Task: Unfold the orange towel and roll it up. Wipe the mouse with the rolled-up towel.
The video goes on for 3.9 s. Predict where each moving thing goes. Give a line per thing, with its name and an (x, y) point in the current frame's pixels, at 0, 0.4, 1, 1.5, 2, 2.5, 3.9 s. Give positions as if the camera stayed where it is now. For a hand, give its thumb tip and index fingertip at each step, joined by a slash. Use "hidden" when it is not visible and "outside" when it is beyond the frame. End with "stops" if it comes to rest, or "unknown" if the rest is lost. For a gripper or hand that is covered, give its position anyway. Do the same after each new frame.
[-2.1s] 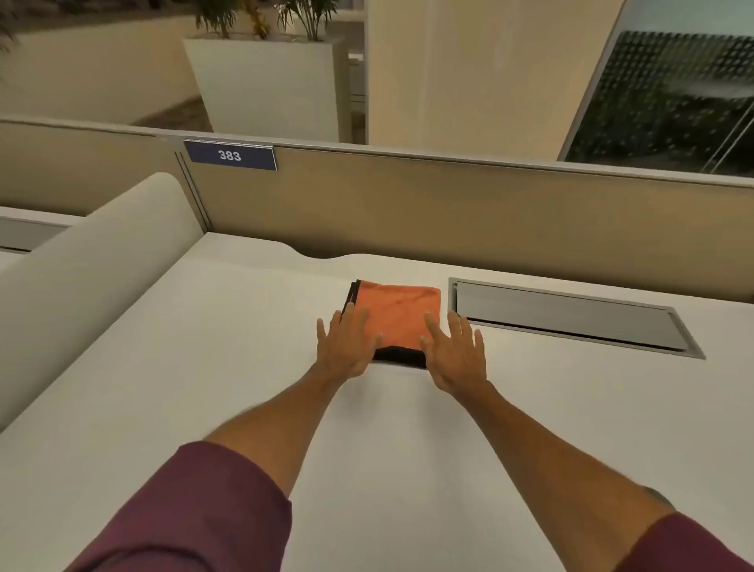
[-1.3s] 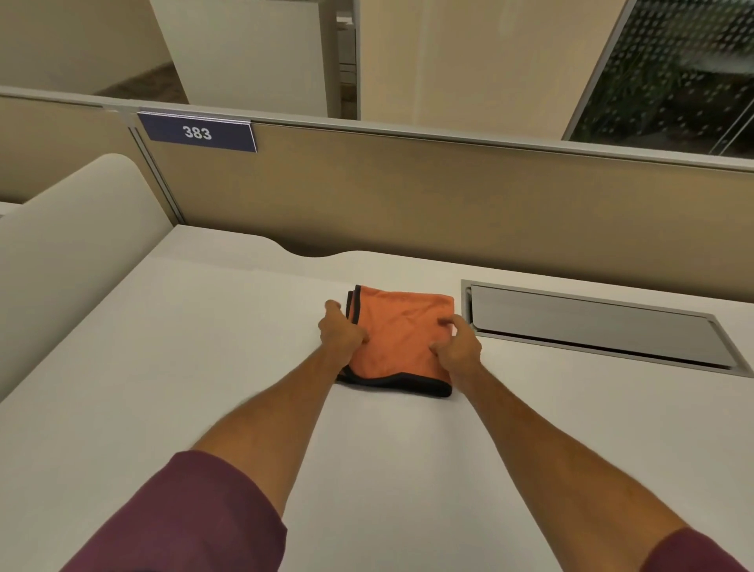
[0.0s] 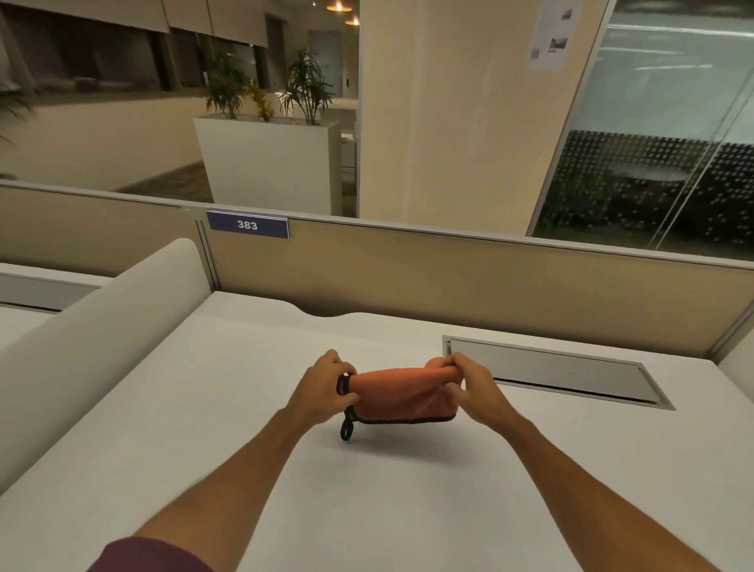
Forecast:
orange towel with black trim: (401, 394) (410, 433) (507, 427) (663, 473) outside outside outside
left hand: (360, 404)/(351, 385) (433, 402)/(430, 377) (495, 370)/(509, 363) (568, 418)/(574, 414) outside/(626, 515) outside/(633, 522) outside/(635, 521)
right hand: (448, 387)/(437, 376) (434, 387)/(414, 366) (479, 399)/(501, 350) (651, 420)/(653, 372) (709, 552)/(695, 500) outside/(682, 525) (673, 541)/(642, 510)

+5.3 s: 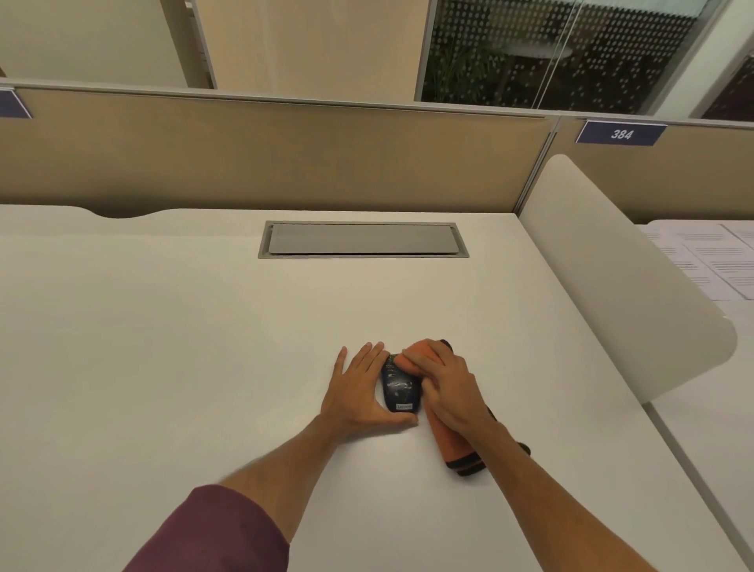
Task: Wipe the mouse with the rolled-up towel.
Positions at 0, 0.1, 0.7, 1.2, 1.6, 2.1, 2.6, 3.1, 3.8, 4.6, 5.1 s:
orange towel with black trim: (443, 408) (448, 416) (450, 423) (445, 420) (447, 417) (452, 423) (451, 421) (455, 421) (446, 388) (439, 374) (447, 381)
right hand: (428, 378)/(402, 354) (435, 390)/(409, 363) (435, 400)/(407, 376) (412, 400)/(402, 375) (422, 395)/(407, 374) (422, 399)/(411, 378) (422, 403)/(410, 386) (425, 397)/(415, 379) (417, 356)/(412, 350) (408, 351)/(403, 339) (418, 360)/(411, 351)

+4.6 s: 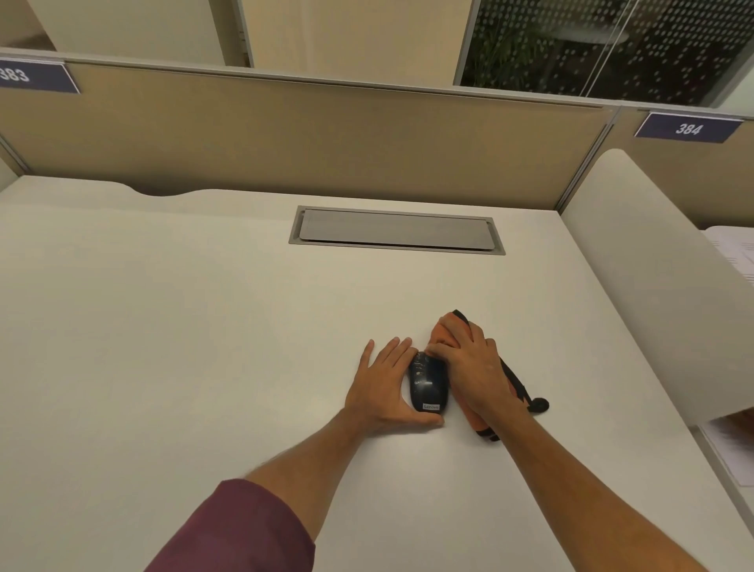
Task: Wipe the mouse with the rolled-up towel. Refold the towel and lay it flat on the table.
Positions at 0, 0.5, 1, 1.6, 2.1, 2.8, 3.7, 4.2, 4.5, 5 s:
orange towel with black trim: (470, 377) (477, 384) (468, 384) (478, 427) (471, 416) (479, 426) (484, 374) (406, 280) (368, 274) (359, 269)
left hand: (444, 417)/(417, 343) (444, 418)/(417, 344) (444, 417)/(415, 344) (446, 417)/(415, 344) (447, 418)/(416, 345) (446, 417)/(416, 345) (421, 331)/(411, 312) (386, 221)/(395, 224) (358, 195)/(365, 201) (365, 222)/(352, 200)
right hand: (438, 350)/(433, 337) (448, 360)/(440, 351) (437, 344)/(436, 337) (453, 396)/(437, 377) (446, 389)/(432, 373) (450, 403)/(442, 379) (476, 324)/(481, 298) (395, 259)/(462, 179) (382, 243)/(396, 199) (339, 228)/(365, 228)

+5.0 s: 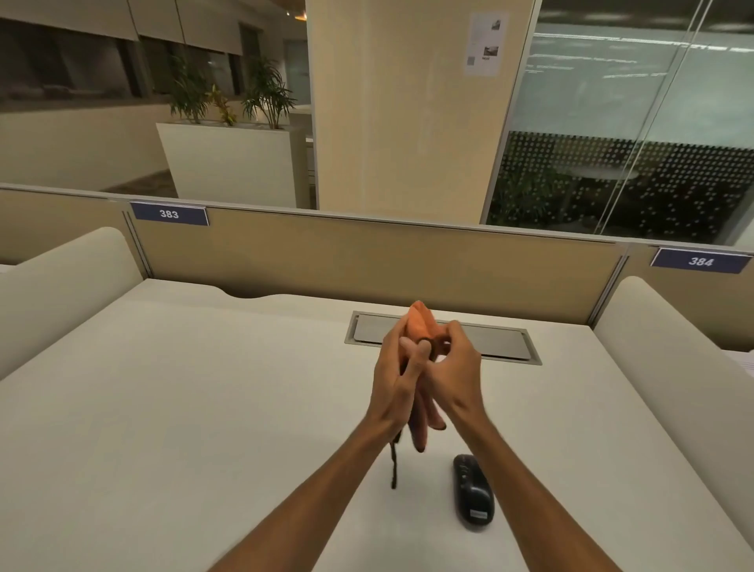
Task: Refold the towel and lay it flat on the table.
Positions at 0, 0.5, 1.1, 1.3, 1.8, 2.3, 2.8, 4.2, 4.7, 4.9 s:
orange towel with black trim: (421, 372) (410, 387) (418, 414) (420, 432) (427, 500) (435, 513) (440, 494) (415, 520) (435, 514) (426, 532)
left hand: (430, 337)/(416, 318) (382, 322)/(386, 316) (423, 377)/(414, 335) (432, 395)/(427, 356) (455, 464)/(444, 423) (465, 485)/(467, 445) (465, 455)/(469, 440) (442, 501)/(460, 474) (460, 501)/(481, 465) (450, 522)/(477, 493)
right hand: (407, 339)/(425, 340) (410, 344)/(419, 341) (445, 364)/(413, 369) (468, 414)/(464, 398) (469, 528)/(480, 448) (464, 523)/(479, 450) stops

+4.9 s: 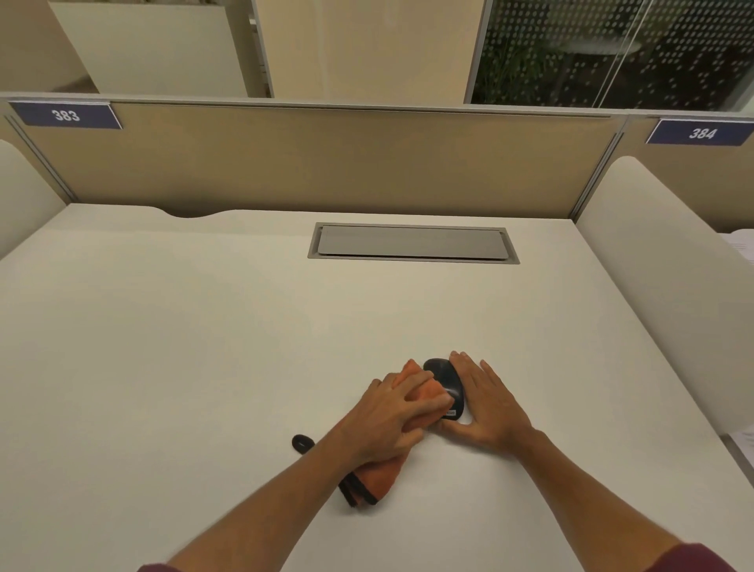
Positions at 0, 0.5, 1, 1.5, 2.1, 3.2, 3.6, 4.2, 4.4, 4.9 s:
orange towel with black trim: (395, 433) (404, 420) (382, 429) (396, 429) (395, 402) (399, 389) (413, 400) (422, 394) (422, 403) (398, 450)
left hand: (418, 422)/(446, 394) (429, 410)/(458, 382) (413, 411)/(434, 388) (425, 418)/(445, 390) (419, 377)/(431, 354) (422, 355)/(431, 344) (433, 369)/(442, 349) (442, 355)/(446, 339) (446, 371)/(454, 359) (427, 409)/(437, 394)

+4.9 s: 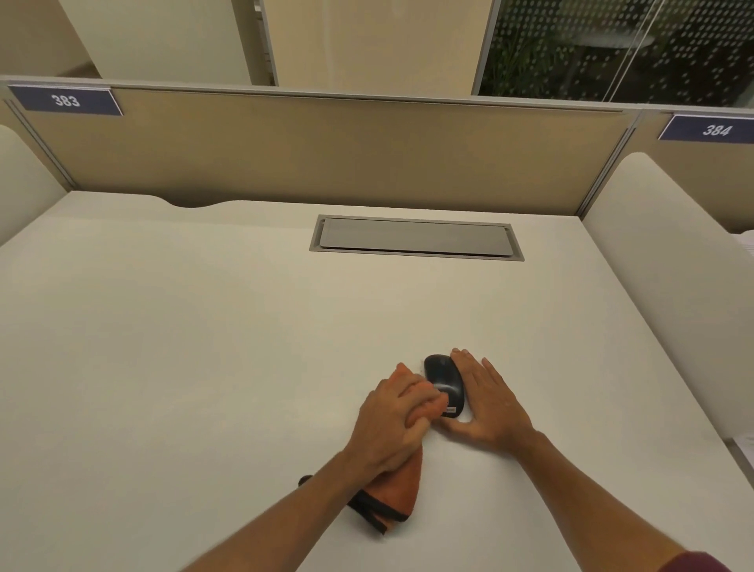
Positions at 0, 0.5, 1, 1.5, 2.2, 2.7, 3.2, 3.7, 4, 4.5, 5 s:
orange towel with black trim: (397, 447) (419, 395) (392, 444) (400, 437) (404, 415) (411, 382) (372, 351) (323, 343) (303, 301) (203, 256) (173, 227)
left hand: (428, 407)/(438, 392) (447, 353)/(449, 349) (425, 431)/(445, 409) (431, 426)/(451, 404) (429, 383)/(438, 367) (434, 351)/(443, 340) (383, 306)/(387, 290) (308, 308)/(305, 264) (283, 267)/(279, 214) (169, 173)/(201, 142) (155, 185)/(160, 166)
right hand: (432, 418)/(450, 354) (433, 416)/(448, 352) (433, 418)/(451, 353) (434, 417)/(452, 353) (433, 418)/(452, 353) (432, 418)/(450, 352) (433, 420)/(453, 350) (468, 358)/(497, 328) (374, 282)/(400, 253) (222, 205)/(232, 180) (197, 183)/(207, 172)

